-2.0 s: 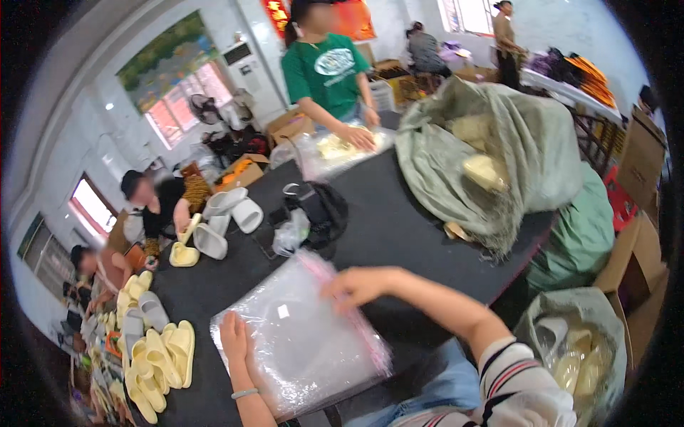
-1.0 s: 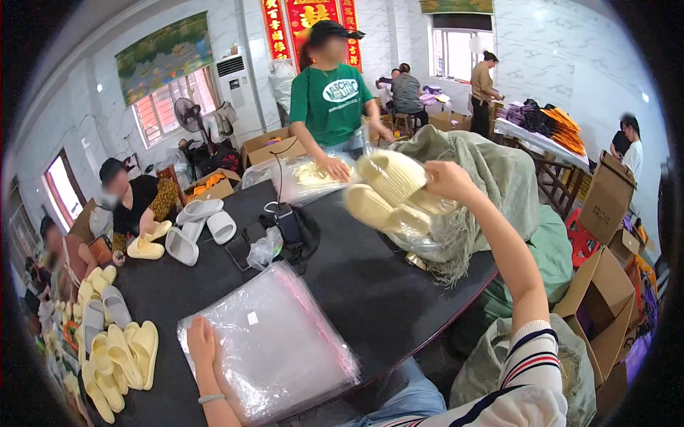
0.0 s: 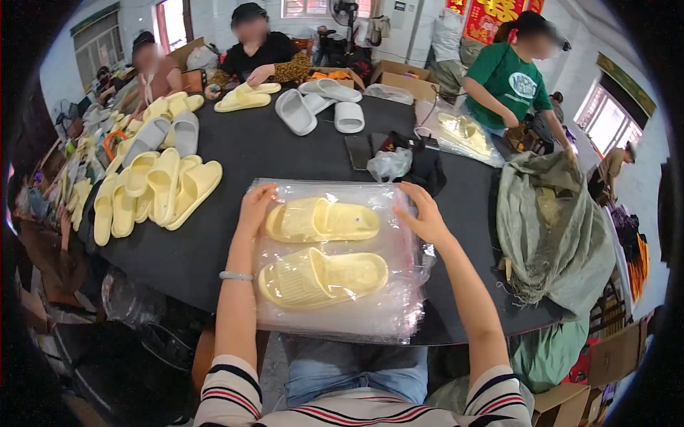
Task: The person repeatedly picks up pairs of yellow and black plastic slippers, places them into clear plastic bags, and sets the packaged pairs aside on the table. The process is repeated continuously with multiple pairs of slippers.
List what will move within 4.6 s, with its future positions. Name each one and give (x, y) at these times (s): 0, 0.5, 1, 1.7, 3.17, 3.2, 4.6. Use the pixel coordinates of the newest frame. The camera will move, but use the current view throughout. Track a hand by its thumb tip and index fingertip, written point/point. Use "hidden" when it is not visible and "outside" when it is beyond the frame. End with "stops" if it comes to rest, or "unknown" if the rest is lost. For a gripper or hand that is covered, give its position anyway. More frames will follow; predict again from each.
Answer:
pair of yellow slippers: (323, 251) (329, 250) (327, 251) (366, 254) (357, 230) (353, 227) (467, 268)
clear plastic slipper bag: (337, 252) (345, 250) (348, 250) (394, 265) (374, 245) (375, 248) (330, 243)
left hand: (272, 191)/(275, 186) (260, 190)/(263, 184) (260, 189)/(259, 180) (263, 191)/(263, 177) (271, 188)/(269, 181) (269, 188)/(267, 182) (256, 189)/(257, 176)
right hand: (396, 208)/(400, 185) (414, 219)/(416, 213) (416, 229)/(423, 219) (403, 314)/(399, 313) (351, 251)/(342, 238) (345, 248)/(338, 237) (465, 260)/(467, 263)

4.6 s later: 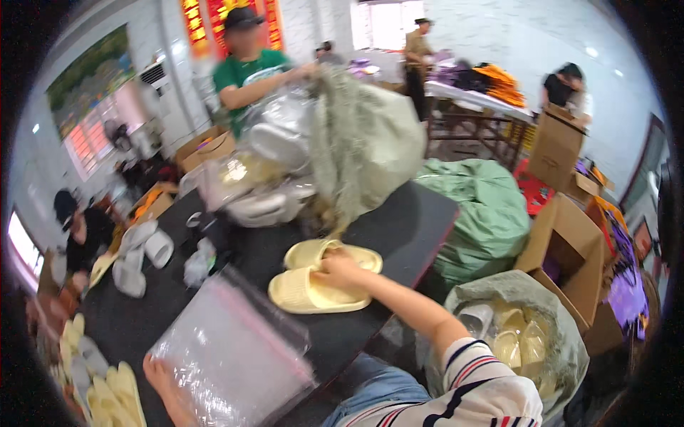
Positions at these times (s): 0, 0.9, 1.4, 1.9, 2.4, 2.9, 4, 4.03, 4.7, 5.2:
pair of yellow slippers: (321, 279) (327, 282) (327, 282) (327, 282) (327, 282) (327, 282) (328, 284) (329, 285) (335, 237) (174, 353)
clear plastic slipper bag: (230, 352) (226, 363) (221, 370) (219, 367) (218, 364) (231, 347) stops
left hand: (157, 362)/(150, 352) (162, 362)/(157, 356) (183, 408)/(167, 399) outside/(183, 425) outside/(187, 425) (191, 374)/(174, 359) (193, 366)/(179, 357) (193, 366)/(179, 357) (196, 371)/(178, 359) (172, 379)/(169, 366)
right hand: (312, 276)/(322, 272) outside outside/(229, 423) outside/(227, 418) (266, 390)/(244, 364) (262, 393)/(239, 367) (320, 280)/(322, 272) (322, 280)/(324, 272) (336, 245)/(340, 224) (181, 339)/(173, 325)

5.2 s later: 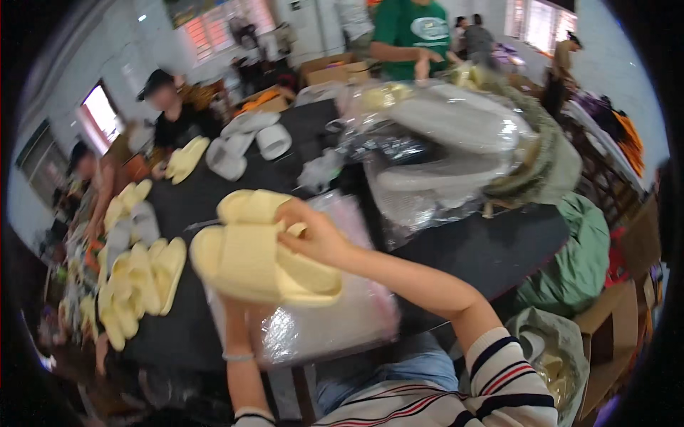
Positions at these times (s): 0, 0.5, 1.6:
pair of yellow slippers: (264, 251) (280, 258) (167, 291)
left hand: (232, 274)/(234, 259) (232, 264)/(223, 250) (161, 284)/(160, 282)
right hand: (281, 239)/(280, 221) (315, 252)/(318, 244) (317, 264)/(310, 244)

